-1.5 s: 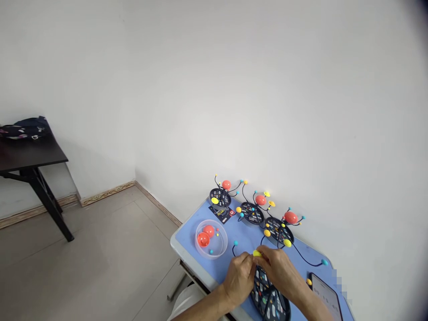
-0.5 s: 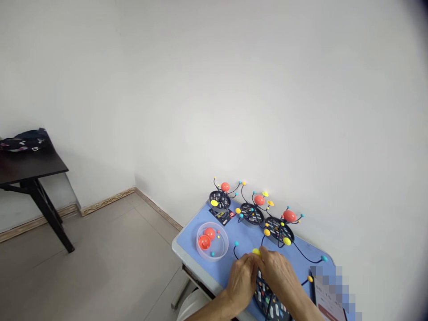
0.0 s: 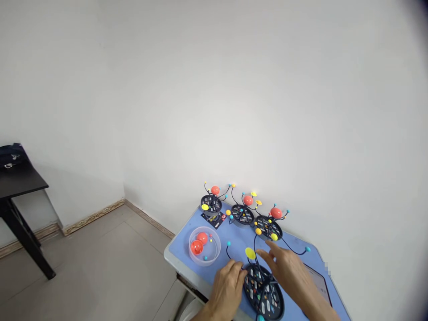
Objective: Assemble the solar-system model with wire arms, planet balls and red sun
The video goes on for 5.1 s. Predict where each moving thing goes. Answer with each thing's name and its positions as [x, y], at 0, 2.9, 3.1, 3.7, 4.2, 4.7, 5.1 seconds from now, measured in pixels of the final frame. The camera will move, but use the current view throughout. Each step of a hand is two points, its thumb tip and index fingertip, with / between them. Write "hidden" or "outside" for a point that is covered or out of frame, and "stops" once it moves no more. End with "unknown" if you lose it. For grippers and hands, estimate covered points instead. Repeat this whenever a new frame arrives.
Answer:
small blue planet ball: [206, 258] [267, 309] [278, 278] [271, 251] [262, 248] stops
left hand: [241, 269]/[246, 266] [268, 295]/[258, 310] [243, 250]/[241, 257] [246, 238]/[253, 242] [249, 250]/[257, 254] [250, 251]/[257, 258] [252, 253]/[255, 259]
right hand: [259, 247]/[262, 250] [269, 303]/[264, 308] [281, 274]/[273, 274] [270, 250]/[269, 251] [265, 249]/[258, 250] [261, 251]/[255, 253] [260, 250]/[256, 253]

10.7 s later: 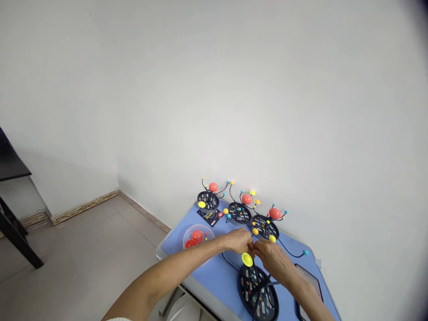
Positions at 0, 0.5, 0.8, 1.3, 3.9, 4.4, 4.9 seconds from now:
small red planet ball: hidden hidden hidden hidden [215, 246] outside outside
left hand: [251, 257]/[253, 258] [251, 256]/[252, 258] [251, 257]/[254, 258] [251, 257]/[255, 258] [217, 246]/[218, 247] outside [271, 314]/[277, 308]

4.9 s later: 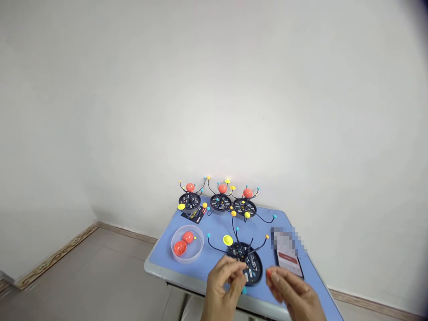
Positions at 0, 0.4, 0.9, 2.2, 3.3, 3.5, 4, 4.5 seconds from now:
small red planet ball: [270, 273] [260, 238] [253, 236] stops
left hand: [245, 275]/[250, 269] [253, 249]/[260, 247] [256, 250]/[260, 249] [257, 251]/[260, 250] [257, 253]/[260, 249] [258, 253]/[261, 250] [258, 254]/[260, 249] [260, 258]/[260, 245]
right hand: [270, 264]/[266, 271] [259, 235]/[256, 238] [254, 234]/[249, 238] [255, 236]/[253, 247] [252, 235]/[255, 246] [253, 236]/[254, 245] [252, 237]/[251, 243] [254, 236]/[254, 246]

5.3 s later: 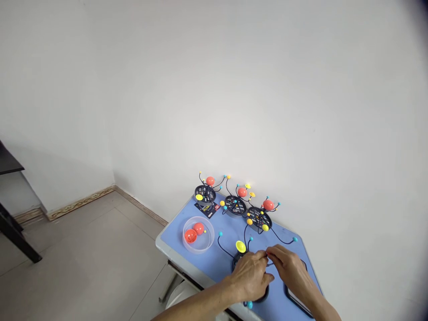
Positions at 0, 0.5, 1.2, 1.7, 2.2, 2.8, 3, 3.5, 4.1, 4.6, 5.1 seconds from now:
black round model base with wire arms: [251, 277] [251, 277] [251, 277] [251, 277] [251, 277] [251, 277] [251, 277] [251, 277] [248, 275] [243, 272] [242, 272]
left hand: [273, 277]/[271, 265] [274, 276]/[270, 267] [274, 278]/[273, 265] [277, 284]/[275, 266] [278, 287]/[275, 264] [276, 285]/[275, 264] [276, 284]/[275, 265] [246, 272]/[254, 260] outside/[262, 303] [241, 302]/[242, 289] [264, 288]/[264, 263]
right hand: [270, 250]/[265, 259] [271, 254]/[267, 256] [269, 251]/[265, 261] [273, 254]/[270, 265] [276, 255]/[271, 264] [270, 250]/[272, 266] [271, 251]/[271, 266] [268, 250]/[273, 266] [268, 250]/[272, 265] [265, 255]/[271, 270] [263, 254]/[272, 271]

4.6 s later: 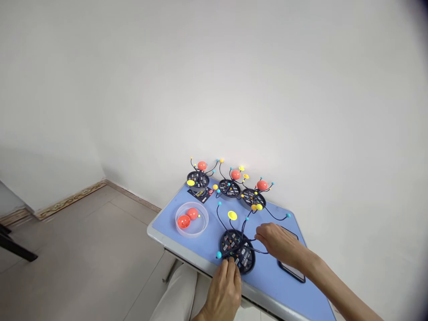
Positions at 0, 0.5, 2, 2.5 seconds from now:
left hand: [236, 277]/[237, 266] [258, 262]/[258, 240] [252, 246]/[260, 242] [252, 244]/[260, 243]

